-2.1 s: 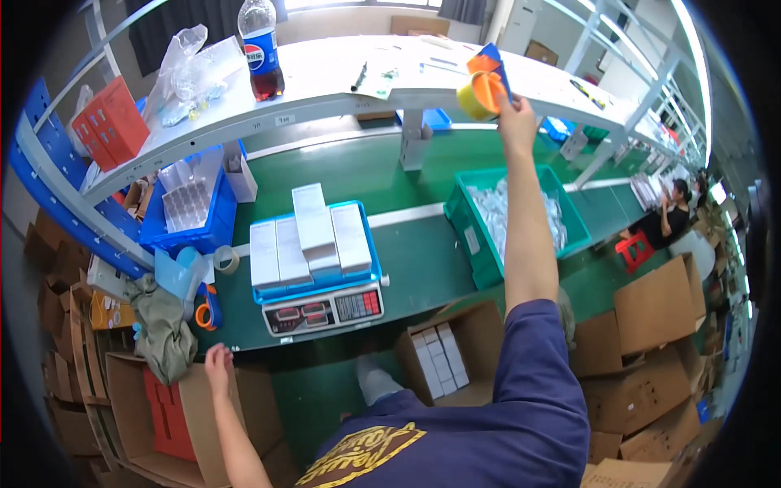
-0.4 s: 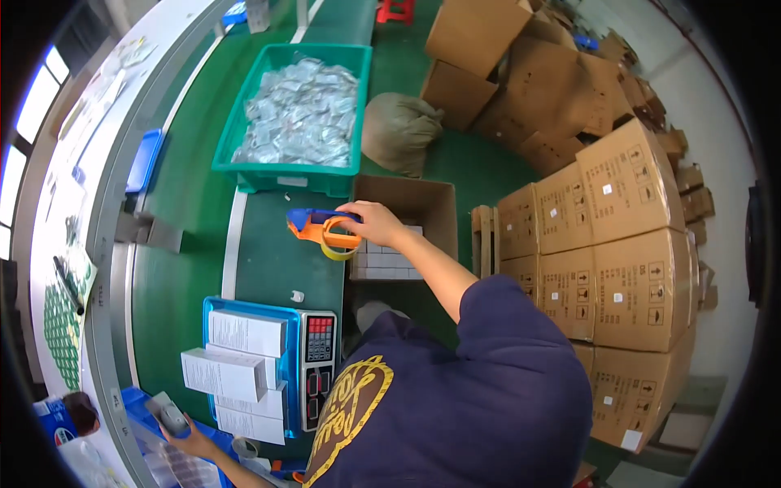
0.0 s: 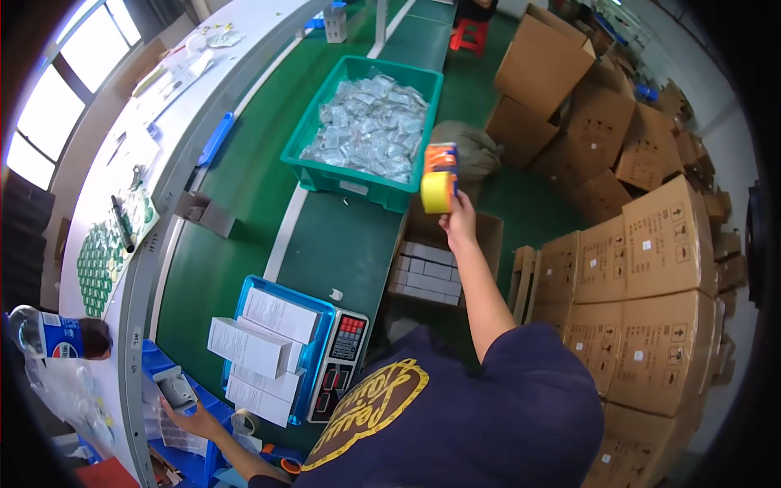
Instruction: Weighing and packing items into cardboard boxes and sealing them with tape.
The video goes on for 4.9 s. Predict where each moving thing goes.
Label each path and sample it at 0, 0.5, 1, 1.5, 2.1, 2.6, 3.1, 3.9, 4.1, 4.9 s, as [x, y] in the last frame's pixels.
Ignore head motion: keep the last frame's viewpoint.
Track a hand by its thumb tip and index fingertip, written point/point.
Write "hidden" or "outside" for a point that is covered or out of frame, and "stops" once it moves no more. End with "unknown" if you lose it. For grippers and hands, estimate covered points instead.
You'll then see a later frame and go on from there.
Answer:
orange and blue tape dispenser with yellow tape: [439, 177] [301, 30] [250, 31] stops
small white printed box: [176, 389] [204, 451] [247, 471] [216, 375] [220, 374] [262, 349] [326, 354] [325, 335] [322, 335] [320, 343]
small clear plastic parts packet: hidden hidden hidden [374, 129] [211, 364] hidden hidden hidden hidden hidden
left hand: [188, 392]/[162, 398] [216, 441]/[191, 465] [267, 470]/outside [254, 381]/[192, 393] [264, 377]/[197, 374] [299, 407]/[247, 366] [324, 352]/[284, 329] [323, 333]/[266, 321] [323, 337]/[281, 318] [317, 339]/[277, 326]
right hand: [450, 192]/[447, 191] [326, 33]/[331, 33] [340, 139]/[337, 130] [377, 134]/[378, 126] [222, 340]/[201, 351] [321, 382]/[268, 298] [321, 342]/[297, 309] [292, 296]/[280, 304] [285, 290]/[275, 302] [300, 326]/[289, 323]

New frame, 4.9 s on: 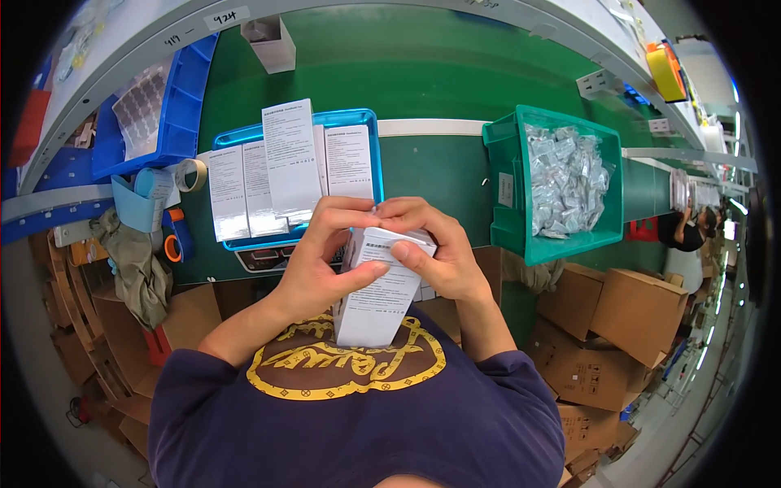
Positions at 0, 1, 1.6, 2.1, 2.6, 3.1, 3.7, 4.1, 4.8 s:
small white printed box: [381, 283] [428, 220] [448, 190] stops
small white printed box: [271, 46] [271, 46] [238, 61] [211, 52] [131, 306] [193, 390] [208, 403] [203, 417] [316, 408]
small clear plastic parts packet: hidden hidden hidden hidden hidden [583, 184] [276, 377] [234, 378] hidden
left hand: [379, 272]/[372, 216] [273, 157]/[252, 100] [223, 67]/[217, 50] [218, 62]/[204, 41] [160, 296]/[121, 284] [236, 378]/[194, 350] [275, 364]/[198, 352] [279, 386]/[199, 359] [354, 387]/[335, 327]
right hand: [392, 253]/[382, 229] [456, 182]/[452, 169] [373, 210]/[383, 174] [536, 218]/[541, 205] [531, 193]/[531, 199] [574, 189]/[575, 190] [298, 361]/[284, 360] [262, 402]/[230, 376] [345, 371]/[350, 352]

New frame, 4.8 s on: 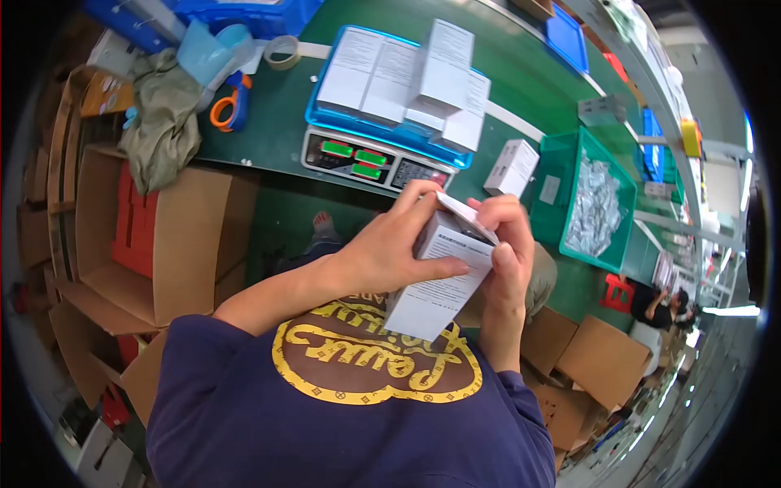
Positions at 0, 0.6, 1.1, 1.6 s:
small white printed box: [442, 271] [482, 269] [529, 244] [526, 170]
left hand: [459, 274]/[448, 207] [465, 274]/[484, 201] [500, 243]/[496, 168] [387, 51]/[374, 44]
right hand: [475, 239]/[487, 217] [491, 254]/[475, 214] [511, 232]/[509, 214] [547, 149]/[552, 146]

